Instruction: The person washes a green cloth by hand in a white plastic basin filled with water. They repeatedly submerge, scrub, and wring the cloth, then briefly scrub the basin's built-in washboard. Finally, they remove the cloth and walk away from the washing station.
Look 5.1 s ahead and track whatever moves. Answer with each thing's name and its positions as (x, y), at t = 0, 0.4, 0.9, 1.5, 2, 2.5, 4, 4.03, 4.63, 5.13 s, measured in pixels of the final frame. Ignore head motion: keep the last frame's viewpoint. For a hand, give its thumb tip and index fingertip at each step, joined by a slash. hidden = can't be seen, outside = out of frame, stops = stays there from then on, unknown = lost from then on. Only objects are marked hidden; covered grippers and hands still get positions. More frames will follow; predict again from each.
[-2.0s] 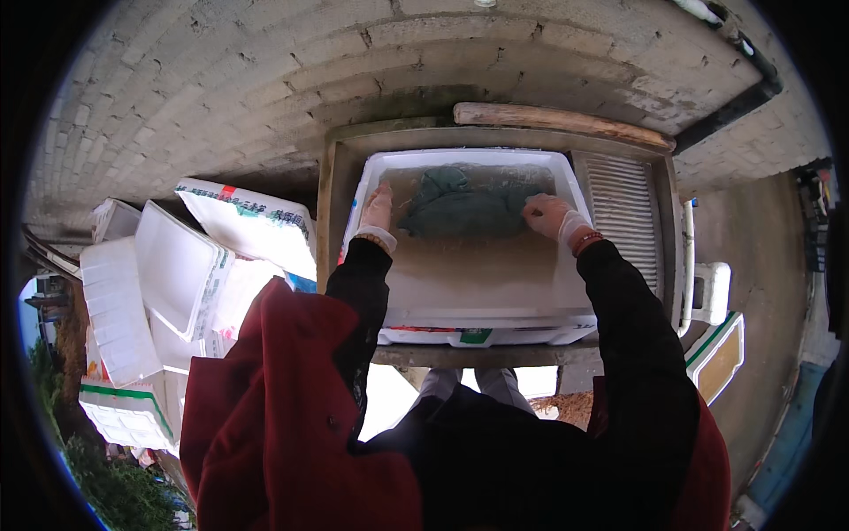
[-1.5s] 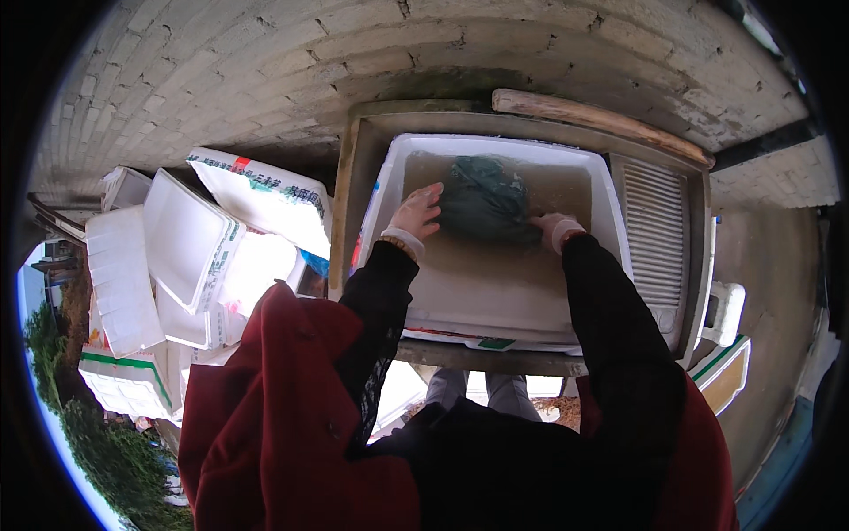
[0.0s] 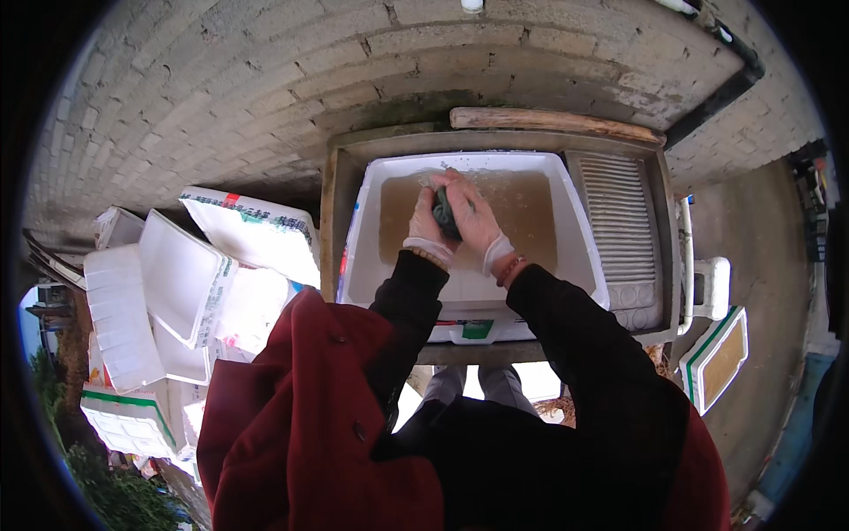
green cloth: (444, 212) (459, 211) (476, 209) (501, 210) (486, 216) (489, 225) (451, 204) (442, 203) (473, 208) (485, 210)
left hand: (429, 187)/(452, 179) (448, 175)/(473, 174) (457, 181)/(479, 198) (401, 172)/(407, 194) (422, 202)/(427, 201) (434, 202)/(441, 201) (436, 185)/(456, 179) (426, 184)/(447, 179) (458, 185)/(492, 188) (464, 189)/(486, 198)
right hand: (448, 195)/(438, 183) (452, 190)/(453, 187) (500, 160)/(481, 173) (550, 182)/(548, 185) (514, 248)/(515, 224) (512, 205)/(509, 196) (448, 188)/(446, 177) (436, 192)/(436, 179) (462, 212)/(466, 199) (512, 159)/(490, 176)

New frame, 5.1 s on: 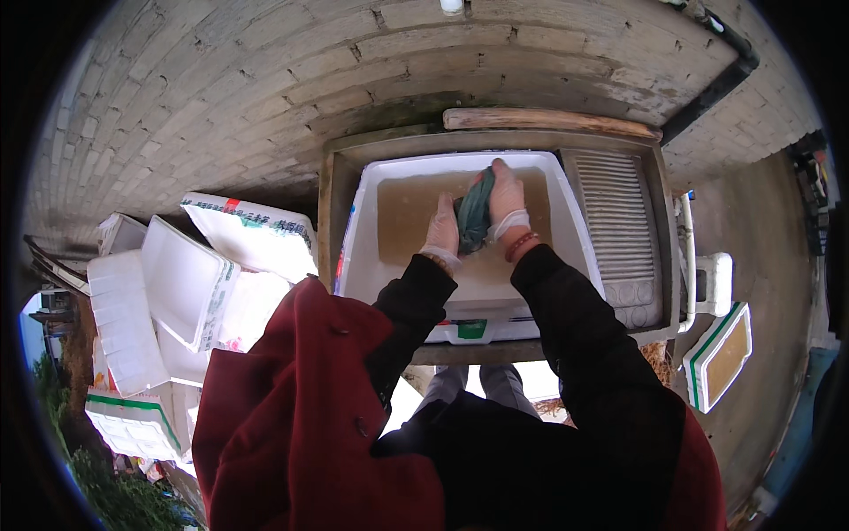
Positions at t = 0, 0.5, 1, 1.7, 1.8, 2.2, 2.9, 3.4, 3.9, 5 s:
green cloth: (474, 211) (438, 205) (449, 205) (443, 161) (453, 162) (454, 205) (472, 215) (614, 236) (605, 217) (603, 218)
left hand: (451, 191)/(474, 199) (369, 169)/(391, 168) (404, 205)/(405, 199) (416, 178)/(438, 182) (413, 181)/(445, 183) (448, 195)/(462, 188) (458, 179)/(477, 187) (506, 200)/(512, 203) (500, 217)/(507, 217) (507, 214)/(521, 220)
right hand: (498, 159)/(477, 177) (490, 189)/(508, 179) (506, 230)/(501, 214) (454, 133)/(446, 138) (456, 122)/(445, 127) (451, 176)/(461, 167) (488, 175)/(480, 179) (617, 224)/(621, 222) (592, 218)/(602, 215) (589, 216)/(599, 213)

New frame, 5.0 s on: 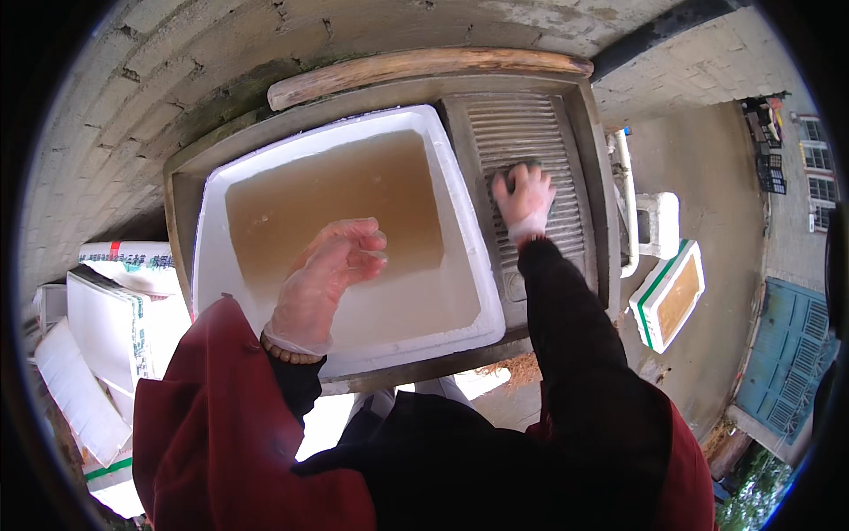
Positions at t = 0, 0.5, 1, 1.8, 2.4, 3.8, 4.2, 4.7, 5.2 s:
green cloth: (517, 182) (537, 169) (543, 147) (528, 178) (529, 171) (516, 153) (520, 156) (513, 163) (524, 147)
left hand: (337, 238)/(369, 234) (342, 233)/(373, 230) (340, 241)/(371, 233) (349, 261)/(381, 259) (349, 252)/(382, 247) (352, 248)/(382, 243) (354, 255)/(383, 247) (365, 256)/(397, 251) (339, 297)/(368, 286)
right hand: (498, 181)/(512, 176) (516, 159)/(532, 153) (526, 142)/(536, 136) (506, 170)/(521, 163) (504, 162)/(518, 159) (503, 159)/(513, 145) (515, 139)/(530, 135) (502, 154)/(517, 145) (530, 125)/(534, 127)

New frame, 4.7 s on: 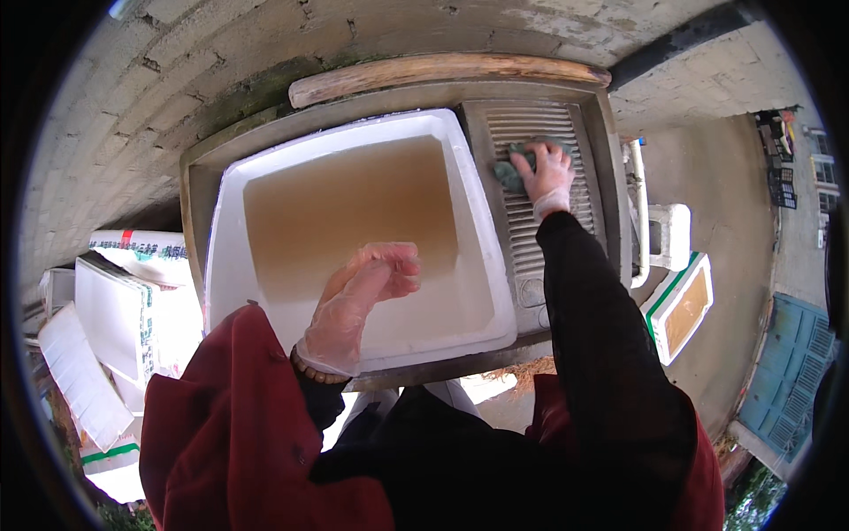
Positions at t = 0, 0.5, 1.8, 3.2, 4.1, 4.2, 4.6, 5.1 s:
green cloth: (527, 167) (538, 151) (531, 151) (542, 148) (523, 208) (518, 201) (538, 158) (534, 153)
left hand: (377, 259)/(409, 255) (350, 300)/(380, 289) (336, 269)/(370, 261) (324, 262)/(356, 252) (329, 302)/(362, 289) (331, 296)/(364, 284) (342, 282)/(376, 272) (339, 301)/(372, 296)
right hand: (516, 158)/(531, 148) (545, 129)/(549, 131) (530, 141)/(545, 141) (538, 137)/(556, 137) (534, 236)/(542, 216) (515, 228)/(524, 210) (537, 156)/(547, 158) (549, 130)/(554, 136)

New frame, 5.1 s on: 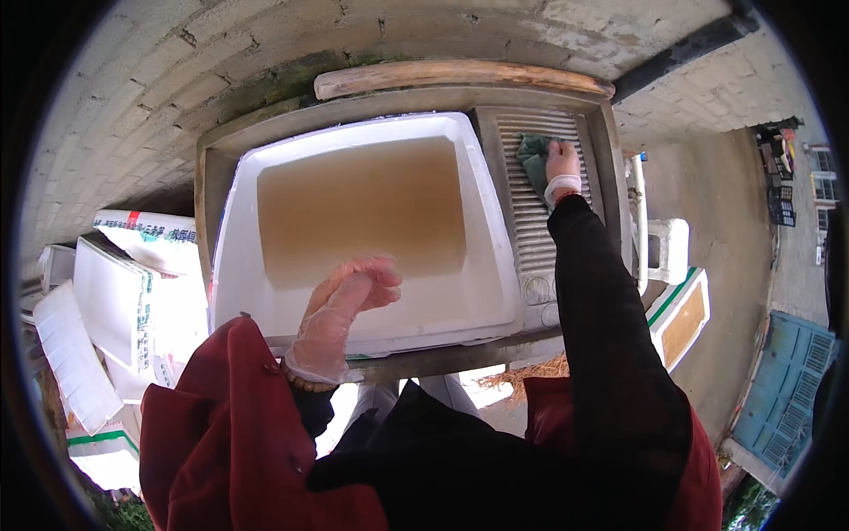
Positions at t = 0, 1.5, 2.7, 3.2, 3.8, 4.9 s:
green cloth: (539, 161) (537, 165) (545, 198) (554, 145) (345, 208) (357, 201)
left hand: (357, 275)/(388, 274) (366, 274)/(394, 275) (350, 266)/(379, 260) (338, 255)/(369, 244) (229, 264)/(249, 249) (213, 238)/(234, 225)
right hand: (553, 139)/(558, 145) (551, 152)/(557, 161) (533, 185)/(545, 189) (605, 96)/(581, 87) (371, 225)/(373, 209) (338, 213)/(347, 207)

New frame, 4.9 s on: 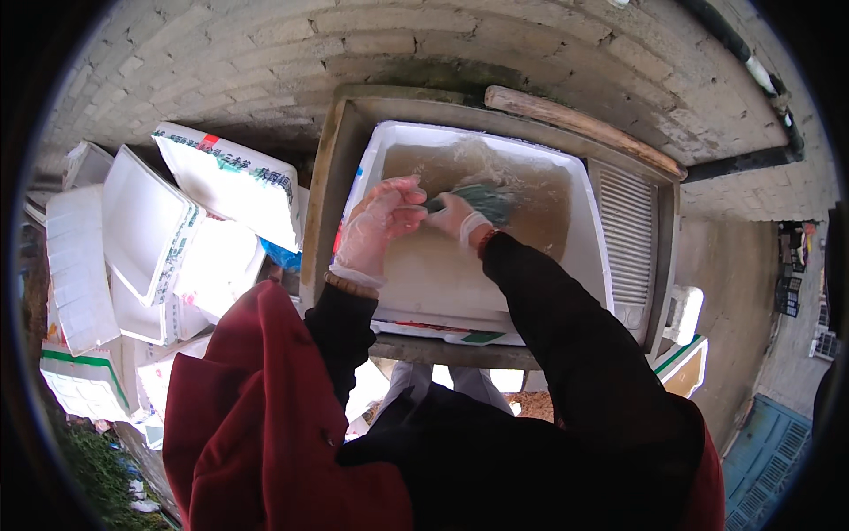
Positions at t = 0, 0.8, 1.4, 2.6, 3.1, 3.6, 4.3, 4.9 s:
green cloth: (479, 203) (508, 203) (437, 222) (530, 191) (528, 198) (502, 175) (537, 234) (519, 218)
left hand: (395, 186)/(411, 183) (383, 180)/(401, 177) (383, 175)/(399, 170) (523, 192)/(533, 148) (495, 213)/(479, 145) (517, 196)/(488, 163) (545, 220)/(551, 239) (525, 205)/(517, 215)
right hand: (458, 207)/(464, 204) (501, 194)/(510, 192) (446, 221)/(454, 225) (520, 206)/(534, 179) (560, 202)/(535, 157) (555, 135)/(519, 132) (550, 169)/(518, 153) (513, 164)/(513, 158)

